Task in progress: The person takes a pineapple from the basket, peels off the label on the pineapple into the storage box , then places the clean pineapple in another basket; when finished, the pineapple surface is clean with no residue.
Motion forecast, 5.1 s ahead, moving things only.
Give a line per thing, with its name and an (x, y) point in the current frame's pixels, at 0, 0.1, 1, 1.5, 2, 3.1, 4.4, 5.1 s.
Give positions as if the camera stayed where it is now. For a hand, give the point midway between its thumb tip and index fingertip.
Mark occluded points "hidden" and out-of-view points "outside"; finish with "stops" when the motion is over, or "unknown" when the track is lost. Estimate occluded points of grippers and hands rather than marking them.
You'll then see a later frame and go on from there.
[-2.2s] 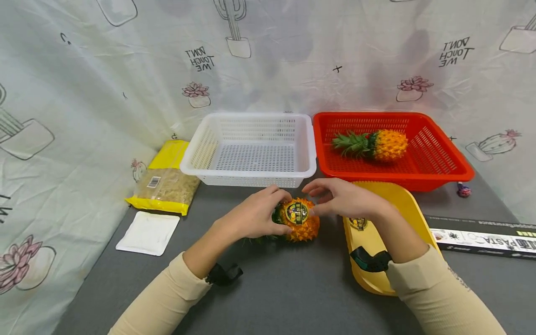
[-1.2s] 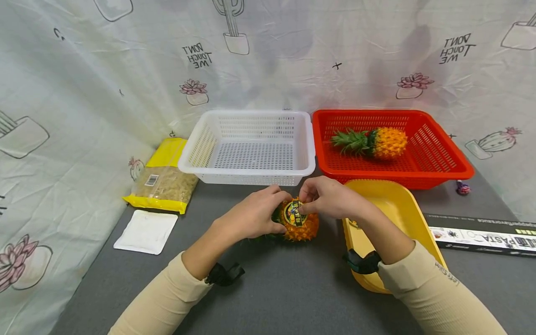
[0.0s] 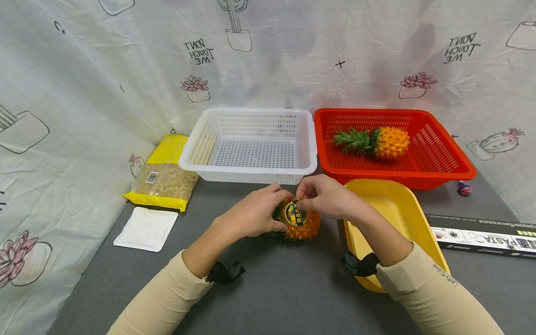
round black and yellow label sticker: (296, 213) (296, 213) (311, 206) (332, 207) (356, 211) (381, 219) stops
right hand: (296, 206) (296, 205) (314, 199) (333, 201) (360, 203) (381, 214) (383, 210) (359, 200)

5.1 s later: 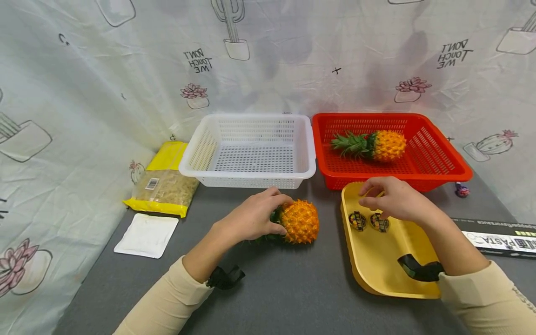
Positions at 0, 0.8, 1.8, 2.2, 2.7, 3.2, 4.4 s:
small orange pineapple with green crown: (291, 223) (291, 224) (288, 221) (288, 220) (287, 220) (286, 221) (304, 222)
left hand: (289, 220) (288, 220) (286, 220) (284, 219) (283, 220) (281, 220) (262, 180)
right hand: (357, 203) (318, 203) (292, 221) (292, 222) (289, 222) (287, 224) (313, 224)

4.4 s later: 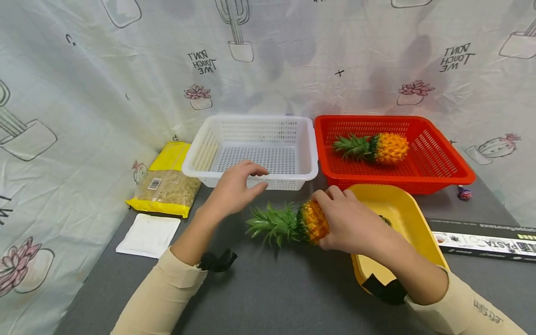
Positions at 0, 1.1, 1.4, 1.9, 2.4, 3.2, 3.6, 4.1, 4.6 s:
small orange pineapple with green crown: (307, 223) (382, 168) (394, 155) (401, 148) (397, 156) (391, 160) stops
right hand: (316, 225) (385, 173) (397, 157) (405, 149) (403, 156) (399, 159) (395, 160) stops

